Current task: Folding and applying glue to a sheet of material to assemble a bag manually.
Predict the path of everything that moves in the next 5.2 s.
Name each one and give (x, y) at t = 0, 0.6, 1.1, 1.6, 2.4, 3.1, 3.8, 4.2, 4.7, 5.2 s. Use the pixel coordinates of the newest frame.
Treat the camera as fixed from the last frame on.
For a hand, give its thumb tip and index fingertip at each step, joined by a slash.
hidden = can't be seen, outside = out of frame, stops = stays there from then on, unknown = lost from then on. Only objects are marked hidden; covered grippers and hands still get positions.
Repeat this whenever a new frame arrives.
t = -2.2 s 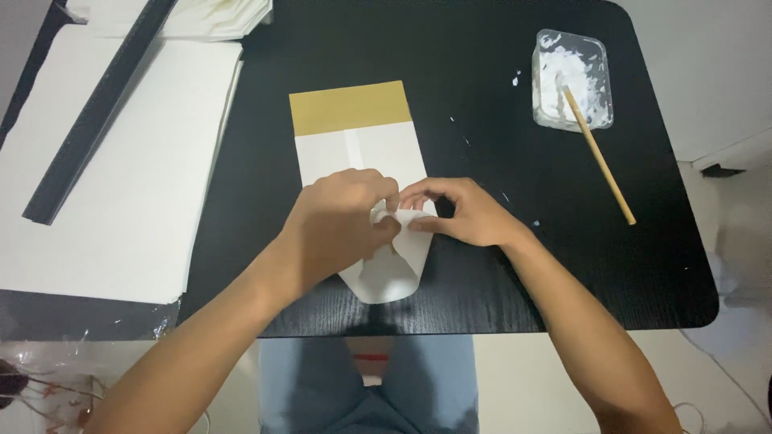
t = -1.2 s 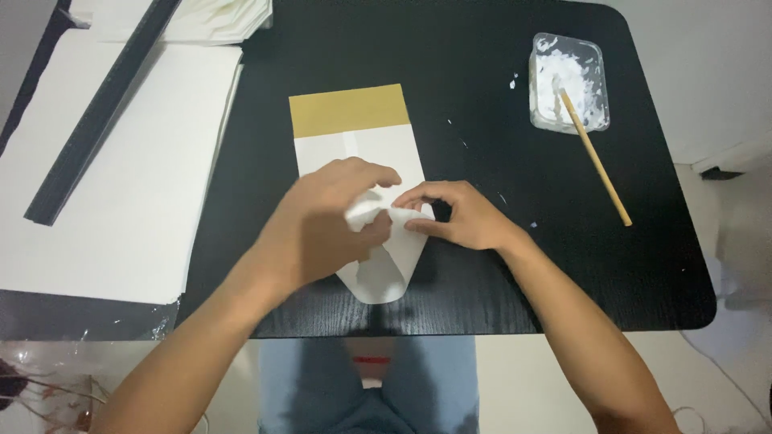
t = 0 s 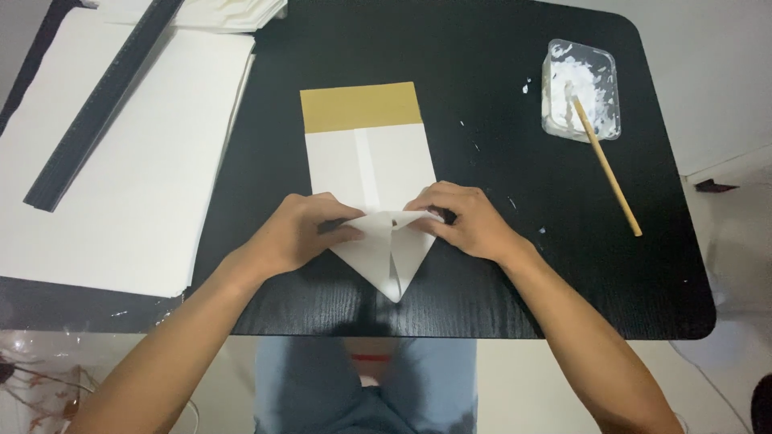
left hand: (358, 232)/(371, 213) (356, 232)/(371, 216) (365, 227)/(375, 210) (366, 228)/(375, 214) (364, 228)/(372, 217) (355, 232)/(362, 210) (351, 224)/(366, 207) (349, 220)/(363, 206) (407, 224)/(393, 171) (368, 194)/(382, 180)

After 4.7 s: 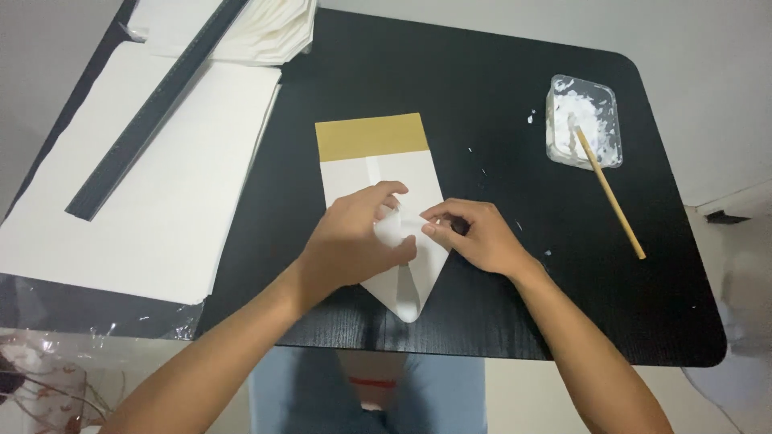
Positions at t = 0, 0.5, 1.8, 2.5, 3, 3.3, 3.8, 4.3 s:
left hand: (416, 241)/(404, 191) (380, 212)/(394, 200) (396, 203)/(407, 197) (395, 201)/(407, 198) (345, 238)/(364, 202) (355, 248)/(374, 225) (372, 237)/(387, 223) (367, 228)/(381, 220)

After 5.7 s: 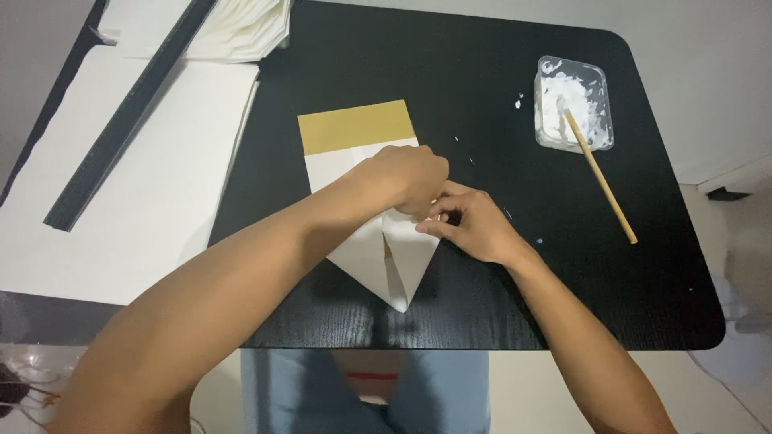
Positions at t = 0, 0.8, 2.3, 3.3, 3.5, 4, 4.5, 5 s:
left hand: (422, 212)/(419, 202) (395, 194)/(396, 181) (374, 194)/(379, 191) (387, 185)/(391, 182) (386, 184)/(392, 184) (388, 181)/(392, 178) (388, 175)/(393, 179) (360, 197)/(368, 188)
right hand: (419, 224)/(420, 218) (420, 227)/(422, 224) (416, 211)/(410, 203) (397, 186)/(391, 182) (397, 186)/(391, 182) (393, 185)/(390, 181) (393, 187)/(390, 182) (417, 204)/(412, 200)

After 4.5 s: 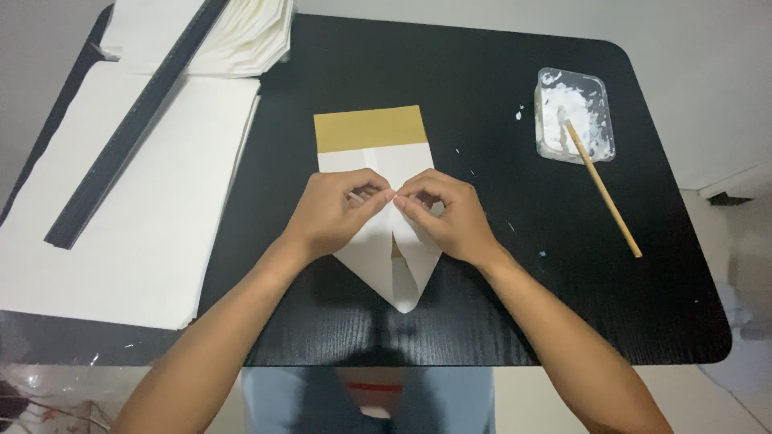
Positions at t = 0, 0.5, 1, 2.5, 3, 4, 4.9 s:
white paper bag with a gold band: (381, 201) (380, 201) (382, 199) (379, 187) (379, 187) (385, 186) (383, 181)
left hand: (391, 190)/(396, 194) (363, 212)/(371, 202) (361, 207)/(363, 204) (351, 219)/(354, 202) (357, 204)/(362, 201) (423, 201)/(431, 193) (436, 196)/(446, 178)
right hand: (396, 201)/(393, 196) (420, 218)/(415, 213) (414, 211)/(411, 206) (392, 259)/(386, 256) (459, 253)/(440, 234) (471, 254)/(445, 234) (458, 255)/(430, 243)

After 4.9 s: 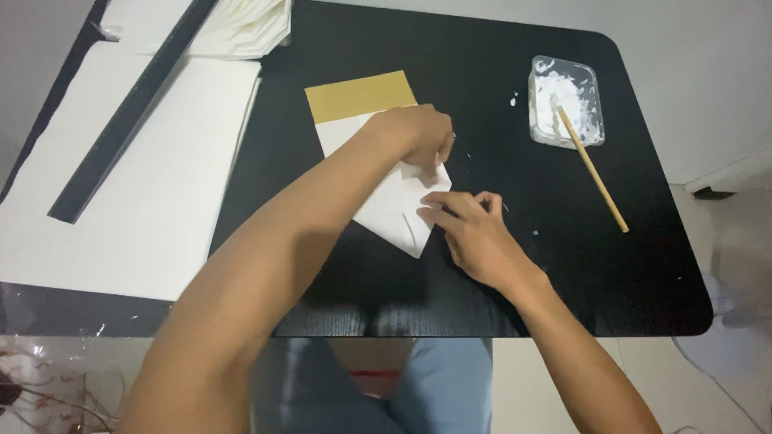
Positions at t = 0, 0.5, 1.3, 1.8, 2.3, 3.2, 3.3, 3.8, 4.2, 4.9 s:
left hand: (432, 175)/(442, 158) (355, 192)/(360, 182) stops
right hand: (454, 231)/(427, 220) (456, 228)/(421, 213) (376, 248)/(365, 226) (403, 255)/(400, 242) (428, 258)/(424, 252) (413, 245)/(437, 252) (415, 242)/(431, 249) (426, 246)/(418, 253) (420, 253)/(425, 260) (417, 245)/(397, 233)

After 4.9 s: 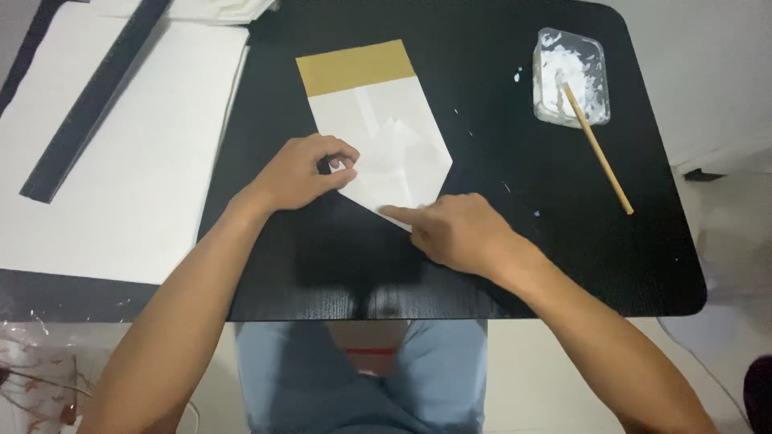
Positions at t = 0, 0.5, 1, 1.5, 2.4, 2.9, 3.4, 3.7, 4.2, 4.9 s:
left hand: (354, 172)/(357, 159) (350, 172)/(358, 158) (349, 171)/(358, 160) (349, 175)/(356, 160) (357, 156)/(360, 151) (354, 158)/(367, 154) (358, 170)/(367, 168) (362, 179)/(369, 172) (372, 165)/(373, 149) (371, 168)/(376, 158)
right hand: (419, 226)/(398, 213) (431, 232)/(404, 223) (449, 248)/(425, 239) (442, 159)/(438, 122) (413, 158)/(406, 151) (407, 156)/(398, 153) (413, 161)/(401, 159) (411, 165)/(404, 165) (412, 163)/(410, 143) (408, 165)/(402, 143)

